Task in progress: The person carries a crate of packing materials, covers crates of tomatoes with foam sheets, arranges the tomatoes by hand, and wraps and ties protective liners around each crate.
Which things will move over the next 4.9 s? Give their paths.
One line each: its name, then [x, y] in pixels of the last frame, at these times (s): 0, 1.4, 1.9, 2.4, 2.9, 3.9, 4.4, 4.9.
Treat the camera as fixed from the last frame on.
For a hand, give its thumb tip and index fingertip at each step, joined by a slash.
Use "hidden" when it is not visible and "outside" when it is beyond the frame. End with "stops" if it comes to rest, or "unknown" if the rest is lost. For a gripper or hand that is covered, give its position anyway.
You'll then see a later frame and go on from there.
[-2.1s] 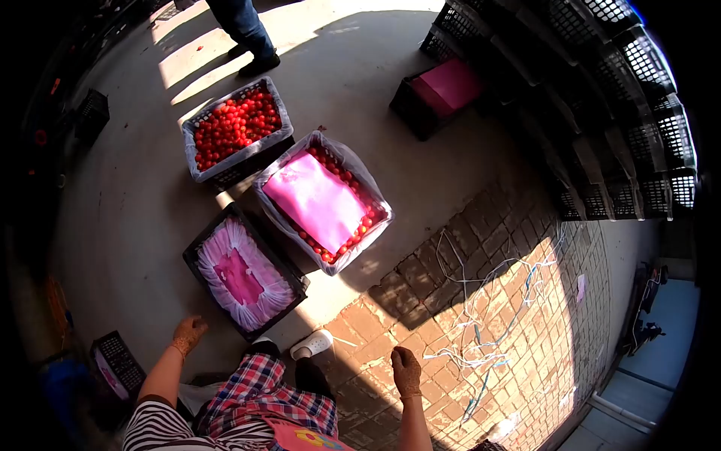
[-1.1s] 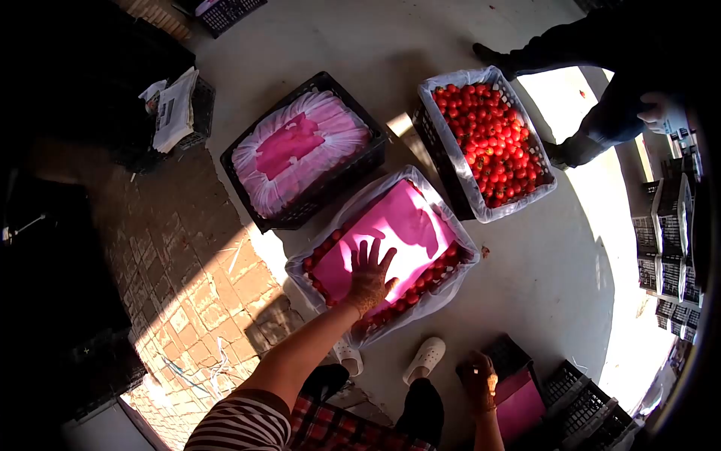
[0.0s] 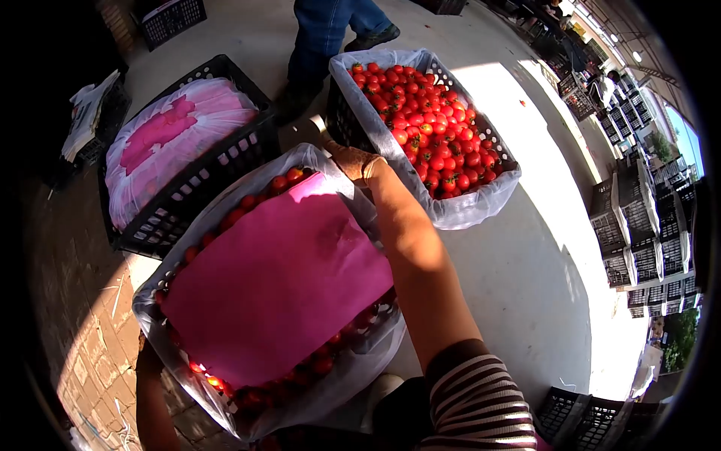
pink foam sheet: [276, 284] [276, 284] [276, 284] [276, 284] [276, 284] [255, 311] [240, 312] [240, 304]
white mesh drawstring liner: [274, 291] [275, 296] [277, 298] [276, 295] [267, 290] [248, 297] stops
red tomato: hidden hidden hidden hidden hidden hidden [173, 246] [161, 279]
left hand: [168, 327]/[164, 310] [129, 326]/[128, 323] [140, 321]/[140, 318] [112, 350]/[116, 345] outside [165, 327]/[157, 290] [166, 257]/[170, 234] [168, 298]/[153, 261]
right hand: [309, 159]/[306, 143] [310, 121]/[306, 123] [312, 121]/[312, 120] [367, 171]/[368, 158] [446, 277]/[444, 271] [206, 291]/[184, 250] [204, 291]/[186, 250] [171, 308]/[166, 269]

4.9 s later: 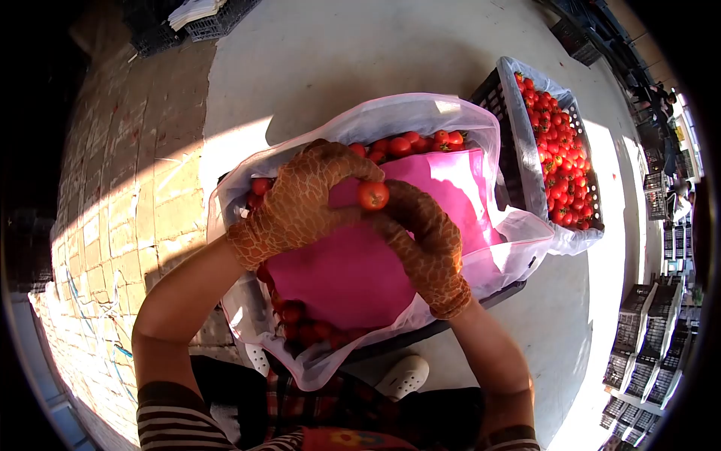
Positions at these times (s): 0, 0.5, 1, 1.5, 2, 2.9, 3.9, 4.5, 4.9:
pink foam sheet: [377, 237] [377, 237] [377, 237] [378, 239] [423, 198] [470, 165] [469, 170] [400, 151] [399, 162]
white mesh drawstring liner: [372, 231] [372, 231] [372, 231] [374, 246] [364, 247] stops
red tomato: [373, 195] [153, 243] hidden hidden hidden hidden hidden hidden hidden
red tomato: hidden hidden hidden hidden hidden hidden [306, 274] [401, 223] [426, 245]
left hand: [362, 212]/[375, 177] [161, 249]/[151, 232] [217, 283]/[214, 254] [316, 311]/[346, 306] [373, 192]/[381, 168] [370, 160]/[381, 137] [356, 165]/[365, 141] [306, 174]/[304, 130] [292, 294]/[295, 274]
right hand: [376, 225]/[385, 189] [419, 233]/[408, 222] [455, 301]/[459, 265] [427, 348]/[418, 334] [357, 311]/[361, 274] [344, 223]/[354, 187] [314, 288]/[304, 261] [398, 235]/[397, 212] [426, 252]/[421, 228]

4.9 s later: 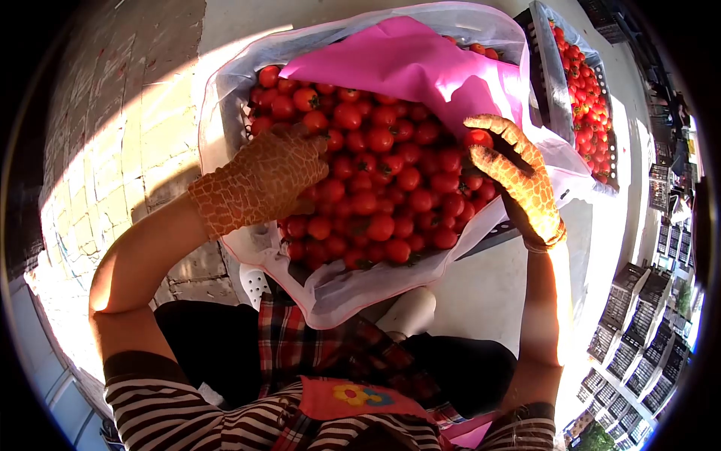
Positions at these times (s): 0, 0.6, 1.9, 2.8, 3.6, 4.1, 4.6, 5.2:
red tomato: [478, 142] [481, 222] [626, 196] [603, 177] [601, 178] [578, 181] [573, 172] [571, 179]
left hand: [307, 198]/[312, 174] [340, 207]/[358, 170] [482, 182]/[493, 133] [327, 235]/[349, 208] [395, 249]/[393, 220] [415, 190]/[435, 159] [390, 219]/[399, 206] [396, 231]/[426, 204]
right hand: [480, 149]/[472, 125] [479, 236]/[473, 205] [613, 207]/[628, 181] [599, 186]/[604, 155] [604, 188]/[599, 156] [576, 187]/[571, 160] [566, 181]/[566, 154] [560, 192]/[564, 164]

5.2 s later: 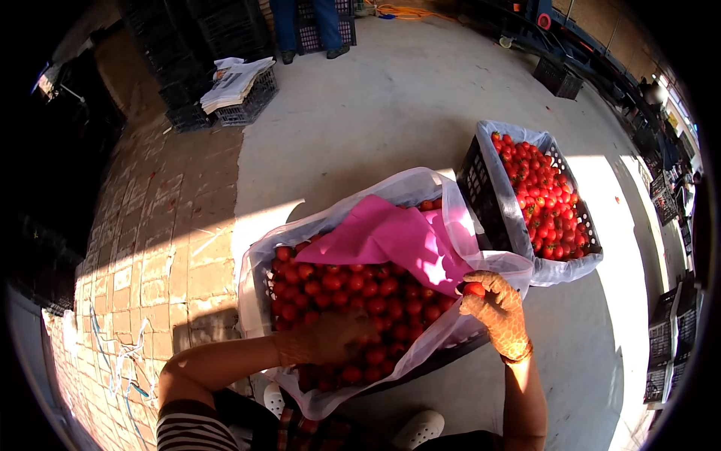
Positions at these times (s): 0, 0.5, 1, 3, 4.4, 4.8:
pink foam sheet: [389, 239] [389, 239] [389, 239] [389, 239] [384, 254] [382, 294]
red tomato: [474, 291] [472, 289] [451, 303] hidden hidden hidden
left hand: [360, 354]/[379, 336] [371, 353]/[377, 340] [367, 336]/[369, 306] [222, 318]/[223, 305] [308, 260]/[316, 249] [310, 330]/[326, 308]
right hand: [465, 304]/[467, 282] [464, 301]/[464, 281] [443, 315]/[443, 293] [370, 282]/[368, 253] [429, 302]/[429, 287] [426, 377]/[415, 354]

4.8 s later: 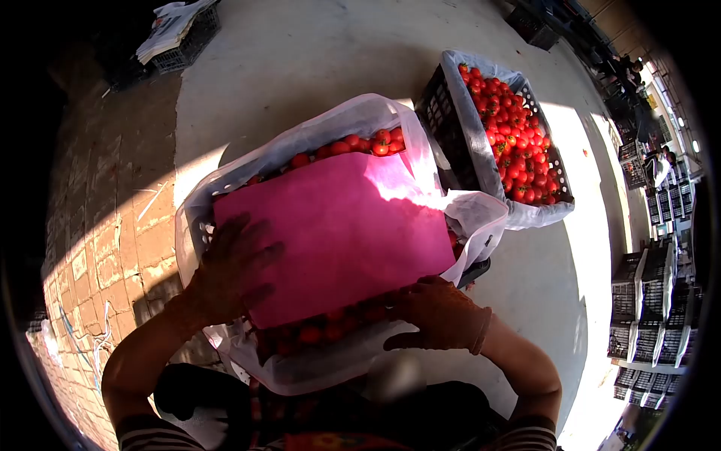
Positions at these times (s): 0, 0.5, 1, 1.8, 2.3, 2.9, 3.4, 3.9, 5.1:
white mesh drawstring liner: [336, 242] [326, 243] [329, 248] [328, 250] [338, 243] [329, 236] [342, 237] [350, 226] [339, 235]
left hand: [258, 292]/[271, 264] [181, 195]/[203, 201] [185, 200]/[181, 213] [190, 299]/[191, 310] [196, 312]/[192, 317] [166, 350]/[159, 356] [267, 391]/[280, 373] [514, 221]/[504, 162] [491, 221]/[493, 207]
right hand: [393, 338]/[378, 312] [392, 118]/[410, 92] [387, 112]/[392, 97] [241, 342]/[233, 328] [205, 295]/[190, 299] [211, 272]/[211, 283] [442, 199]/[451, 181] [500, 182]/[505, 183] [505, 222]/[502, 215]

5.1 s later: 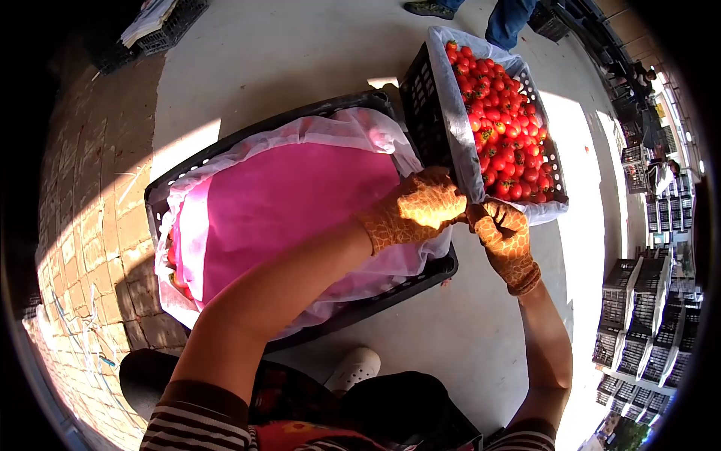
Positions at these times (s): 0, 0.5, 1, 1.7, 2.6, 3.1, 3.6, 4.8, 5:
white mesh drawstring liner: [299, 223] [292, 226] [250, 239] [162, 265] [221, 250] [207, 248] [215, 256] [218, 242] [233, 239]
left hand: [457, 222]/[461, 206] [427, 189]/[420, 185] [138, 263]/[129, 235] [123, 235]/[141, 245] [204, 222]/[217, 178] [222, 357]/[222, 330] [220, 232]/[237, 195] [244, 232]/[247, 224] [238, 213]/[241, 229]
right hand: [473, 226]/[469, 218] [459, 240]/[462, 259] [479, 187]/[452, 212] [166, 232]/[171, 207] [246, 260]/[214, 241] [230, 285]/[225, 271] [255, 260]/[217, 256] [145, 219]/[147, 198] [241, 184]/[240, 167]

